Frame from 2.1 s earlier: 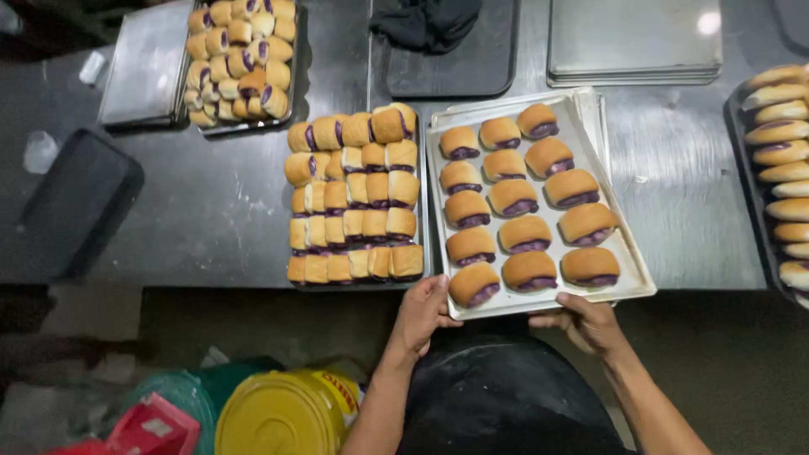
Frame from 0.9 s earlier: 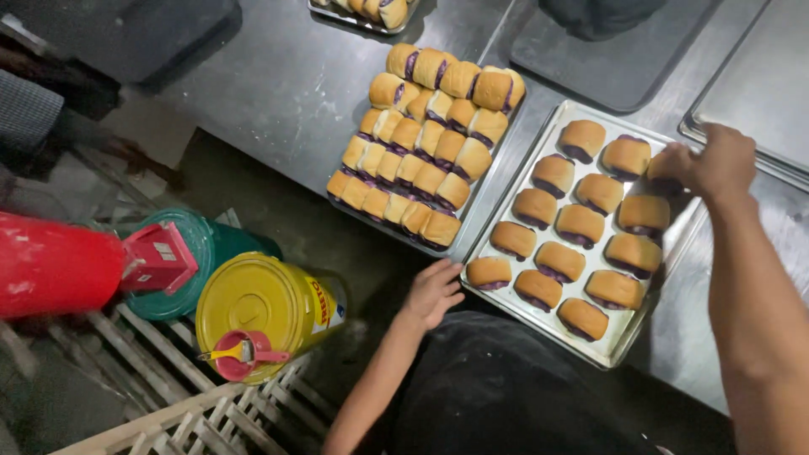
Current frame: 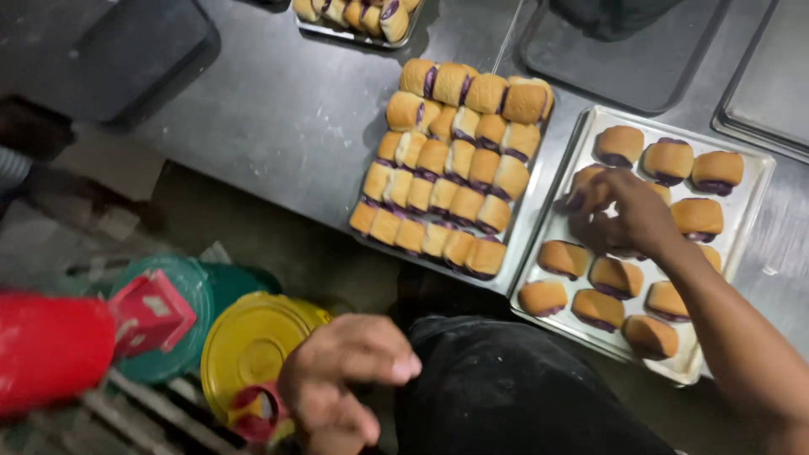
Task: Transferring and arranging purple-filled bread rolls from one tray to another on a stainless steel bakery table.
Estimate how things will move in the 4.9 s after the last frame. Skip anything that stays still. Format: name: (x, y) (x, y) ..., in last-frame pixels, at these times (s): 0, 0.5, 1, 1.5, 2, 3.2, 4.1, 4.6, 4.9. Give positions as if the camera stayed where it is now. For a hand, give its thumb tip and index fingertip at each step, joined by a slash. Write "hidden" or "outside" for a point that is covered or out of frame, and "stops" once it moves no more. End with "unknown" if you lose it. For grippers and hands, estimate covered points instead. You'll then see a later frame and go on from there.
purple-filled bread roll: (587, 190) (456, 134) (459, 140) (455, 129) stops
purple-filled bread roll: (618, 145) (618, 145) (618, 145) (618, 145) (642, 123) (489, 133) stops
purple-filled bread roll: (591, 182) (591, 182) (591, 182) (591, 182) (591, 182) (606, 180) (516, 137) (524, 136) (524, 136)
purple-filled bread roll: (667, 159) (667, 159) (667, 159) (667, 159) (667, 159) (667, 159) (667, 159) (667, 159) (691, 157)
left hand: (367, 448)/(394, 378) (296, 236)/(307, 207) (286, 227)/(291, 207) (343, 219)/(348, 200) (355, 257)/(356, 240) (365, 239)/(366, 225) (343, 249)/(343, 234) (363, 238)/(365, 223) (378, 243)/(380, 229)
right hand: (589, 221)/(590, 189) (442, 136)/(441, 102) (440, 152)/(439, 113) (635, 155)/(671, 147) (626, 126)/(660, 113) (586, 181)/(633, 173) (517, 164)/(533, 122) (539, 160)/(557, 136) (683, 155)/(730, 145)

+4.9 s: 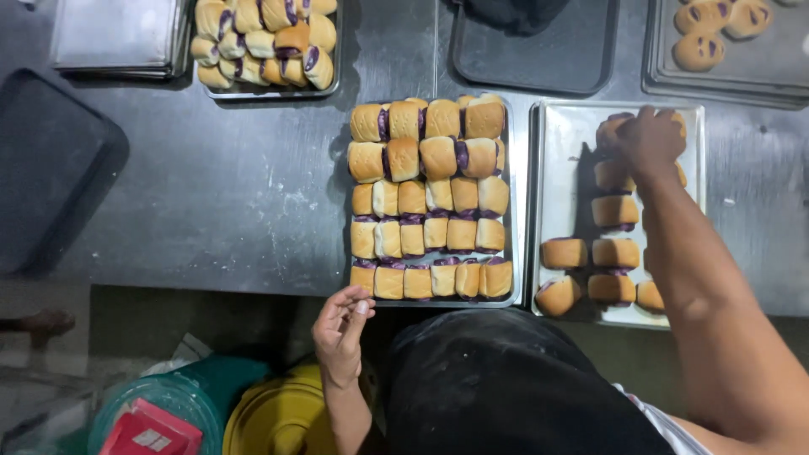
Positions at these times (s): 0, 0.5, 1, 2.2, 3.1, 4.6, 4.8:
purple-filled bread roll: (616, 131) (639, 117) (443, 178) (376, 190) stops
purple-filled bread roll: (674, 124) (674, 124) (674, 124) (674, 124) (493, 160) (421, 190) (421, 190)
left hand: (362, 304)/(357, 287) (370, 325)/(365, 309) (351, 313)/(346, 297) (344, 318)/(341, 303) (394, 305)/(387, 291) (403, 288)/(398, 278) (400, 290)/(394, 281)
right hand: (608, 132)/(643, 114) (657, 115)/(644, 114) (444, 205)/(452, 171) (679, 150)/(704, 143) (495, 188)/(504, 146) (603, 170)/(638, 163) (601, 170)/(630, 147)

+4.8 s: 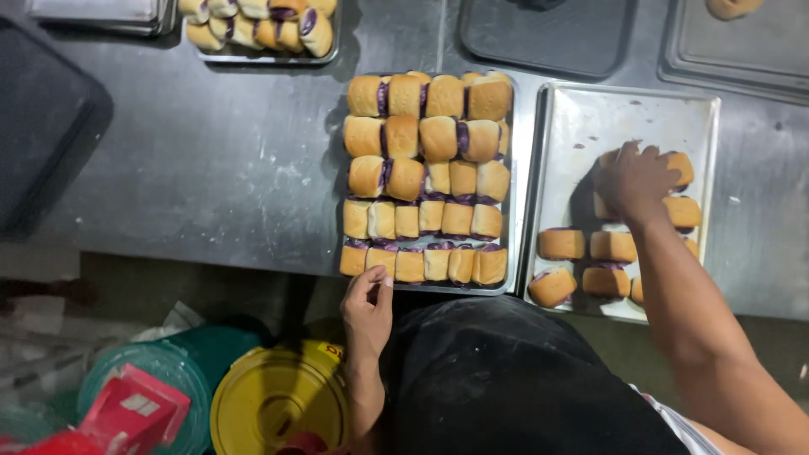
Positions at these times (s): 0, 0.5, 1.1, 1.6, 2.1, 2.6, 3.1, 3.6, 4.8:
purple-filled bread roll: (368, 176) (368, 176) (368, 176) (368, 176) (368, 176) (368, 176) (368, 176) (384, 166) (394, 178)
purple-filled bread roll: (404, 179) (404, 179) (404, 179) (404, 179) (404, 179) (404, 179) (418, 168) (415, 170) (432, 180)
purple-filled bread roll: (612, 166) (604, 166) (492, 180) (445, 182) (457, 178) (457, 178) (464, 176) hidden (471, 181)
purple-filled bread roll: (676, 171) (676, 171) (676, 171) (676, 171) (673, 167) (500, 175) (494, 175) (511, 180) (511, 180)
purple-filled bread roll: (607, 205) (607, 205) (607, 205) (607, 205) (607, 205) (607, 205) (607, 205) (607, 205) (646, 198)
left hand: (386, 278)/(381, 269) (386, 277)/(381, 267) (381, 280)/(376, 270) (380, 283)/(374, 272) (390, 284)/(386, 273) (433, 227)/(427, 203) (464, 197)/(467, 163) (376, 193)/(373, 147) (454, 263)/(440, 242)
right hand: (601, 169)/(632, 146) (592, 170)/(636, 150) (495, 210)/(498, 155) (457, 202)/(457, 160) (650, 176)/(701, 167) (502, 205)/(510, 150) (493, 206)/(499, 153) (418, 198)/(415, 151) (632, 207)/(671, 182)

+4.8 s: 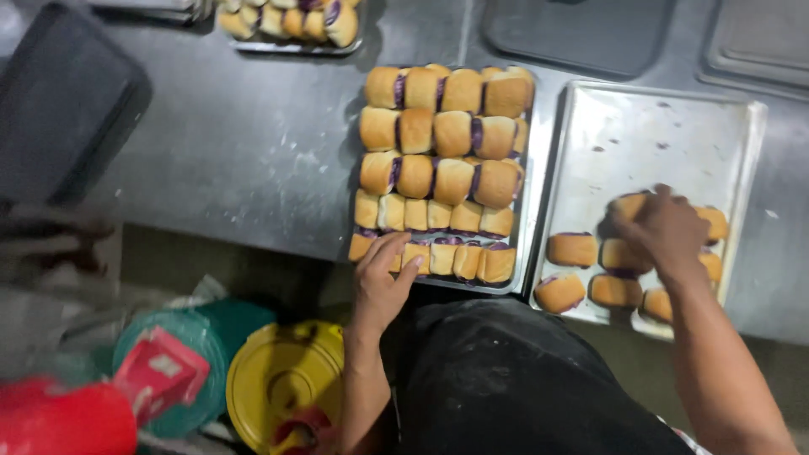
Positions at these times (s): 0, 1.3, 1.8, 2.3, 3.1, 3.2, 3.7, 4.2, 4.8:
purple-filled bread roll: (629, 209) (319, 214) (333, 218) (350, 219) (375, 211) (375, 211) (370, 205) (363, 208) (372, 216)
purple-filled bread roll: (624, 255) (624, 255) (624, 255) (624, 255) (616, 251) (613, 239) (406, 211) stops
left hand: (417, 257)/(405, 235) (332, 240)/(326, 205) (344, 242)/(326, 207) (357, 248)/(340, 214) (361, 239)/(347, 216) (365, 238)/(349, 210) (371, 232)/(360, 202) (365, 241)/(350, 210) (403, 240)/(405, 215)
right hand: (613, 216)/(657, 194) (340, 238)/(335, 193) (385, 235)/(388, 201) (579, 254)/(604, 241) (597, 258)/(644, 239) (596, 242)/(648, 219) (406, 240)/(397, 192) (494, 228)/(509, 203) (557, 253)/(599, 235)

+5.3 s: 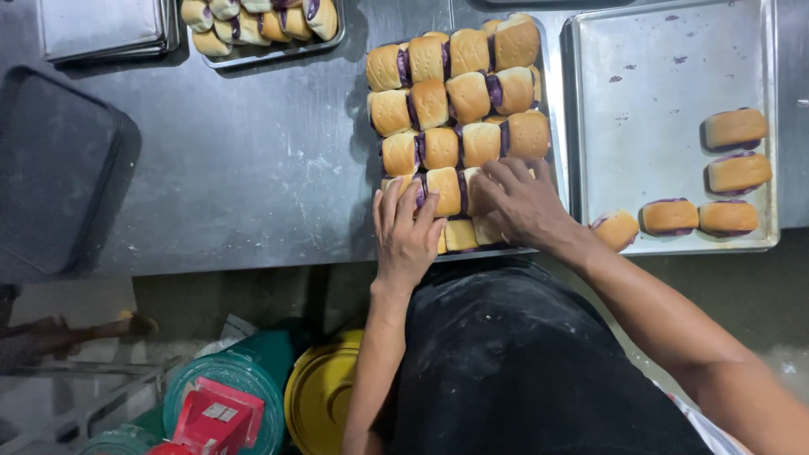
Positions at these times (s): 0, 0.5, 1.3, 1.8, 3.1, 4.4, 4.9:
purple-filled bread roll: (478, 191) (457, 196) stops
purple-filled bread roll: (736, 129) (646, 155) (506, 196) (494, 193) stops
purple-filled bread roll: (738, 173) (738, 173) (738, 173) (738, 173) (429, 265) (396, 251) (431, 277)
purple-filled bread roll: (614, 230) (614, 230) (614, 230) (614, 230) (568, 209) (420, 252) (420, 252)
left hand: (441, 223)/(434, 192) (463, 223)/(468, 199) (468, 226)/(466, 194) (489, 228)/(482, 197) (442, 292)/(424, 246) (388, 244)/(380, 219) unknown
right hand: (494, 216)/(478, 179) (656, 130)/(707, 100) (520, 219)/(518, 187) (632, 197)/(655, 166) (566, 236)/(586, 187) (456, 277)/(471, 247) (521, 309)/(545, 285)

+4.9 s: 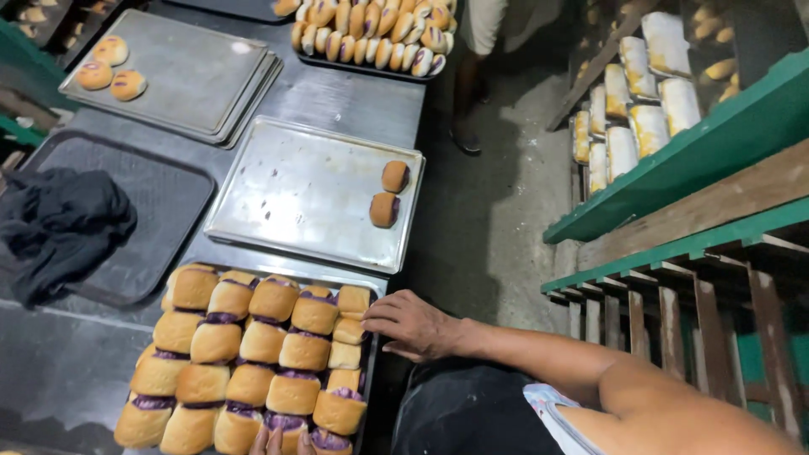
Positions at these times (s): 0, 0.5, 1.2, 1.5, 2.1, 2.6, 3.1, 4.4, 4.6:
purple-filled bread roll: (329, 445) outside outside outside outside outside stops
purple-filled bread roll: (339, 411) (339, 411) (339, 411) (321, 449) (319, 444) (320, 424) stops
purple-filled bread roll: (383, 209) (383, 209) (360, 234) (349, 267) (325, 401) (328, 380) stops
purple-filled bread roll: (394, 176) (394, 176) (394, 176) (394, 176) (394, 176) (375, 193) (318, 377) (303, 385) (303, 385)
right hand: (389, 350)/(365, 327) (399, 328)/(383, 304) (360, 253)/(362, 222) (343, 292)/(333, 255) (335, 417)/(299, 420) (369, 210)/(379, 175) (353, 376)/(306, 379) (342, 418)/(286, 405) (346, 384)/(307, 359)

